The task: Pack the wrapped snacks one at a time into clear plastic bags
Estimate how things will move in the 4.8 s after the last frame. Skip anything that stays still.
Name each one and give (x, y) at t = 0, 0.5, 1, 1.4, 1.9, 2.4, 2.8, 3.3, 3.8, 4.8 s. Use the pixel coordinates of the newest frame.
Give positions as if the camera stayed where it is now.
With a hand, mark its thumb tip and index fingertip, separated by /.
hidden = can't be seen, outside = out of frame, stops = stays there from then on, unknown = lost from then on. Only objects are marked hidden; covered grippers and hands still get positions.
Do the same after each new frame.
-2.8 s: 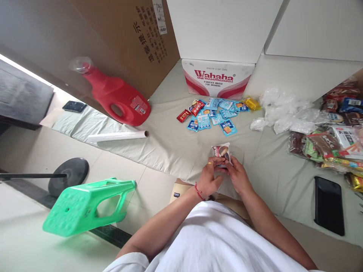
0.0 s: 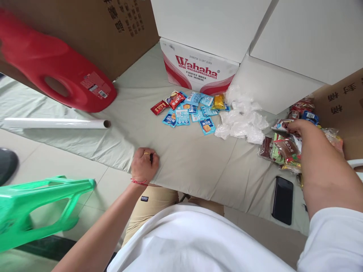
clear plastic bag: hidden hidden hidden (225, 130) (213, 157) (193, 167) (198, 166) (189, 166) (193, 173) (190, 163)
left hand: (154, 154)/(156, 155) (154, 154)/(156, 155) (154, 154)/(156, 155) (152, 157)/(156, 154) (162, 161)/(166, 160) (188, 163)/(188, 165) (183, 158)/(182, 162) (179, 157)/(179, 161) (192, 173)/(191, 173) (174, 157)/(173, 160)
right hand: (282, 122)/(286, 124) (283, 123)/(292, 121) (281, 115)/(283, 117) (231, 132)/(226, 129) (214, 159)/(217, 160) (199, 169)/(203, 171) (218, 162)/(218, 164) (201, 171)/(198, 171) (188, 178)/(192, 179) (206, 167)/(208, 169)

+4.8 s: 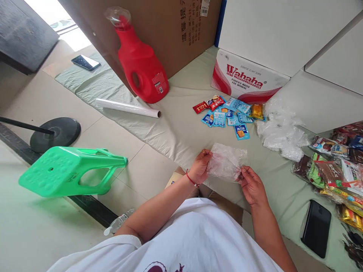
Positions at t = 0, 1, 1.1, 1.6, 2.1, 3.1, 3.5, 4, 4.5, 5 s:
clear plastic bag: (226, 162) (237, 179) (238, 175) (239, 170) (240, 169) (223, 175) (226, 163) (230, 167) (228, 165) (228, 163)
left hand: (216, 153)/(210, 156) (234, 162)/(235, 163) (228, 155)/(228, 158) (214, 144)/(213, 148) (217, 148)/(216, 151) (213, 151)/(208, 151) (210, 134)/(210, 124) (219, 158)/(218, 145) (209, 157)/(210, 144) (208, 157)/(206, 143)
right hand: (242, 169)/(241, 171) (250, 169)/(248, 169) (252, 169)/(250, 171) (266, 170)/(265, 172) (224, 177)/(226, 169) (249, 161)/(251, 163) (250, 150)/(251, 152) (265, 155)/(264, 155) (222, 143)/(219, 135) (252, 119)/(257, 111)

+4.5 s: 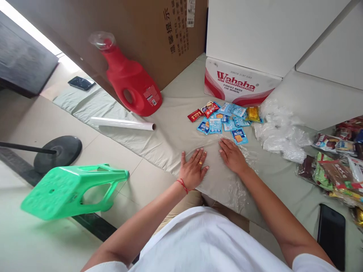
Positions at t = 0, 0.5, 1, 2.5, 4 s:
clear plastic bag: (228, 174) (228, 172) (225, 173) (221, 174) (221, 175)
yellow wrapped snack: (253, 114) (251, 114) (260, 110) (223, 168) (223, 168)
left hand: (208, 167)/(208, 153) (207, 167)/(204, 151) (206, 167)/(203, 152) (189, 185)/(193, 183) (189, 184)/(193, 184)
right hand: (220, 151)/(217, 142) (248, 123)/(253, 114) (258, 118)/(264, 106) (234, 206)/(228, 200) (233, 211)/(226, 201)

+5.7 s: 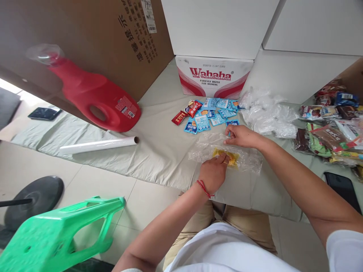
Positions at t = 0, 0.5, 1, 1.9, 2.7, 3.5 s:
clear plastic bag: (227, 155) (225, 156) (226, 160) (233, 158) (232, 161) (286, 133)
yellow wrapped snack: (226, 157) (222, 159) (224, 160) (232, 158) (232, 161) (286, 133)
left hand: (223, 165)/(228, 157) (216, 165)/(225, 163) (200, 136)/(194, 133) (222, 157)/(225, 155) (234, 170)/(236, 169) (185, 164)/(188, 164)
right hand: (226, 141)/(226, 136) (229, 165)/(216, 158) (227, 171)/(214, 168) (233, 168)/(227, 166) (238, 167)/(234, 162) (293, 138)/(295, 131)

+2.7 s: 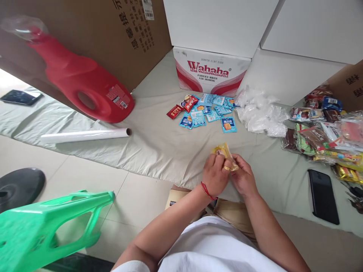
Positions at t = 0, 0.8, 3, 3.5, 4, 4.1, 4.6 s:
clear plastic bag: (225, 156) (277, 131) (305, 120) stops
yellow wrapped snack: (225, 156) (277, 131) (305, 120) stops
clear plastic bag: hidden hidden hidden hidden (247, 79) (252, 83) (238, 128)
left hand: (226, 164)/(228, 164) (178, 157)/(181, 158) (179, 158)/(182, 158) (179, 158)/(183, 158) (178, 159)/(183, 159) (178, 159)/(182, 159) (218, 139)/(219, 146)
right hand: (230, 161)/(226, 157) (282, 136)/(285, 130) (309, 111)/(311, 107) (246, 97)/(240, 85) (250, 87)/(249, 89) (249, 92)/(252, 95) (241, 133)/(244, 136)

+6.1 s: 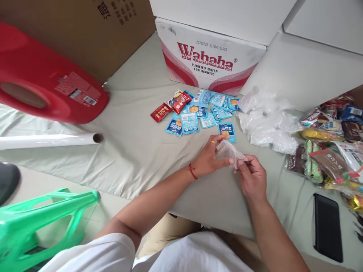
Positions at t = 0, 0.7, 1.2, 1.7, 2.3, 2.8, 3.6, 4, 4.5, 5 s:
clear plastic bag: (230, 152) (227, 170) (236, 158) (233, 158) (233, 151) (232, 159) (227, 158) (228, 156) (233, 156) (244, 154)
left hand: (233, 156)/(226, 143) (231, 158)/(225, 154) (237, 161)/(231, 159) (233, 154)/(227, 156) (221, 139)/(218, 143) (225, 147)/(222, 146) (219, 144)/(217, 144) (217, 140)/(208, 131) (245, 171)/(238, 158) (239, 166)/(236, 165)
right hand: (240, 160)/(239, 160) (241, 162)/(238, 163) (237, 160)/(238, 160) (234, 162)/(235, 162) (252, 160)/(252, 160) (261, 156)/(257, 160) (258, 159)/(248, 159) (251, 164)/(251, 164) (244, 163)/(245, 162) (252, 164)/(252, 165)

